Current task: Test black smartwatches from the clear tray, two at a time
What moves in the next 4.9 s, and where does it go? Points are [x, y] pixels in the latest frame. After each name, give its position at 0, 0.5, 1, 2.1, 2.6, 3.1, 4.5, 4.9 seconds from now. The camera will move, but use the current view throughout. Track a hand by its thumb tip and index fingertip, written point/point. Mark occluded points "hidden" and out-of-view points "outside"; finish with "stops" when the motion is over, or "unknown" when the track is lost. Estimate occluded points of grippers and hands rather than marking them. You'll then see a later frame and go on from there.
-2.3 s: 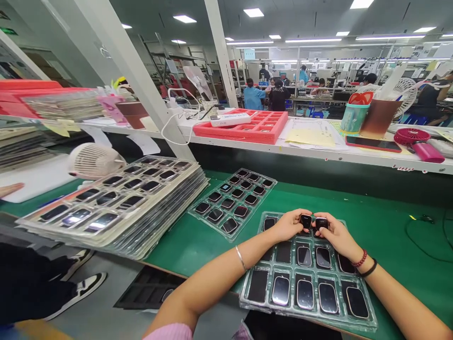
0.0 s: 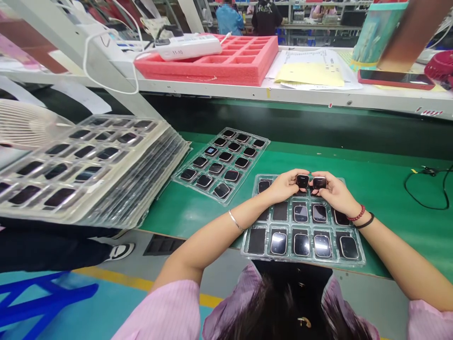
left hand: [298, 190]/[310, 175] [302, 186]/[310, 176] [303, 186]/[310, 175] [307, 185]/[309, 178] [303, 186]/[310, 176] [301, 189]/[307, 170] [300, 179]/[303, 165] [302, 178]/[304, 165]
right hand: [318, 191]/[312, 176] [316, 190]/[312, 178] [316, 190]/[312, 178] [317, 189]/[311, 180] [316, 191]/[312, 180] [316, 192]/[313, 178] [320, 185]/[314, 169] [322, 181]/[318, 169]

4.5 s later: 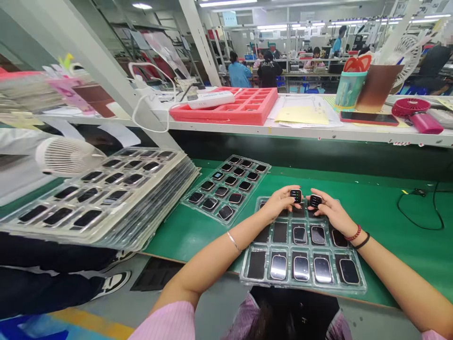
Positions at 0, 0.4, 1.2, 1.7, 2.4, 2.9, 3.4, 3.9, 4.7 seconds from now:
black smartwatch: [295, 196] [299, 200] [303, 205] [303, 205] [304, 205] [299, 203] [299, 203] [279, 203] [222, 249]
left hand: [298, 200]/[301, 188] [299, 199]/[301, 187] [303, 208]/[306, 195] [303, 206]/[306, 195] [304, 205]/[306, 195] [301, 210]/[305, 197] [301, 209]/[306, 197] [278, 203]/[280, 201] [225, 247]/[228, 239]
right hand: [317, 206]/[311, 191] [318, 202]/[314, 191] [314, 208]/[310, 196] [313, 209]/[309, 197] [312, 212]/[307, 198] [315, 208]/[309, 196] [314, 212]/[308, 198] [314, 209]/[310, 203] [315, 207]/[309, 203]

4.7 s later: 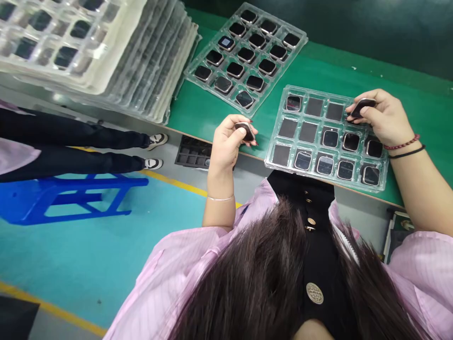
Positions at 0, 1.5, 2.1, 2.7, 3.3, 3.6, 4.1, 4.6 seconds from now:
black smartwatch: [244, 132] [318, 105] stops
black smartwatch: [363, 108] [337, 111] stops
left hand: [249, 128]/[250, 123] [320, 100]/[325, 99] [294, 118]/[302, 114] [274, 172]/[283, 162] [287, 212]/[303, 208] [291, 202]/[302, 199] [287, 190]/[298, 186] [284, 185]/[296, 179]
right hand: [361, 110]/[356, 102] [344, 122]/[340, 112] [308, 204]/[306, 208] [301, 223]/[306, 224] [308, 200]/[314, 206] [311, 212]/[307, 215] [310, 205]/[310, 211] [287, 230]/[287, 235]

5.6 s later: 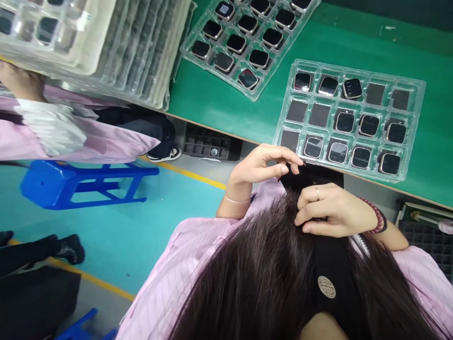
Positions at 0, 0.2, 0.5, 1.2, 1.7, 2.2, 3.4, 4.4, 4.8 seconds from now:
left hand: [290, 173]/[302, 166] [290, 173]/[302, 165] [287, 171]/[299, 163] [285, 171]/[297, 162] [284, 173]/[296, 165] [233, 238]/[275, 223] [299, 171]/[303, 170] [280, 209]/[300, 204] [280, 196]/[296, 192]
right hand: [301, 231]/[299, 231] [303, 221]/[304, 226] unknown

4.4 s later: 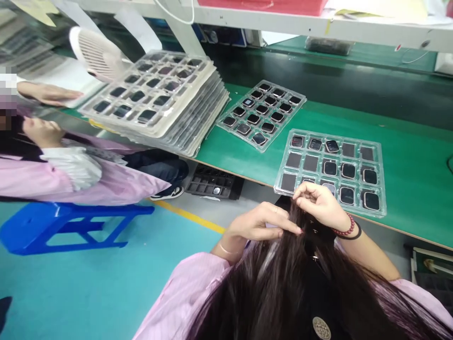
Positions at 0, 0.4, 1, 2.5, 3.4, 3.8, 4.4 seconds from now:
left hand: [281, 237]/[297, 233] [281, 224]/[293, 221] [287, 221]/[293, 227] [266, 233]/[274, 233] [267, 204]/[270, 205] [250, 196]/[254, 198] [248, 205]/[255, 208]
right hand: [295, 200]/[296, 201] [321, 185]/[319, 192] [324, 185]/[325, 192] [277, 208]/[280, 212] [266, 233]/[253, 231] [269, 230]/[257, 235] [269, 231]/[258, 237]

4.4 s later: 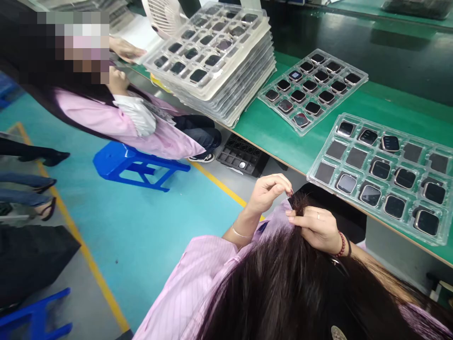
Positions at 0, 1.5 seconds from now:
left hand: [285, 189]/[289, 194] [298, 182]/[292, 185]

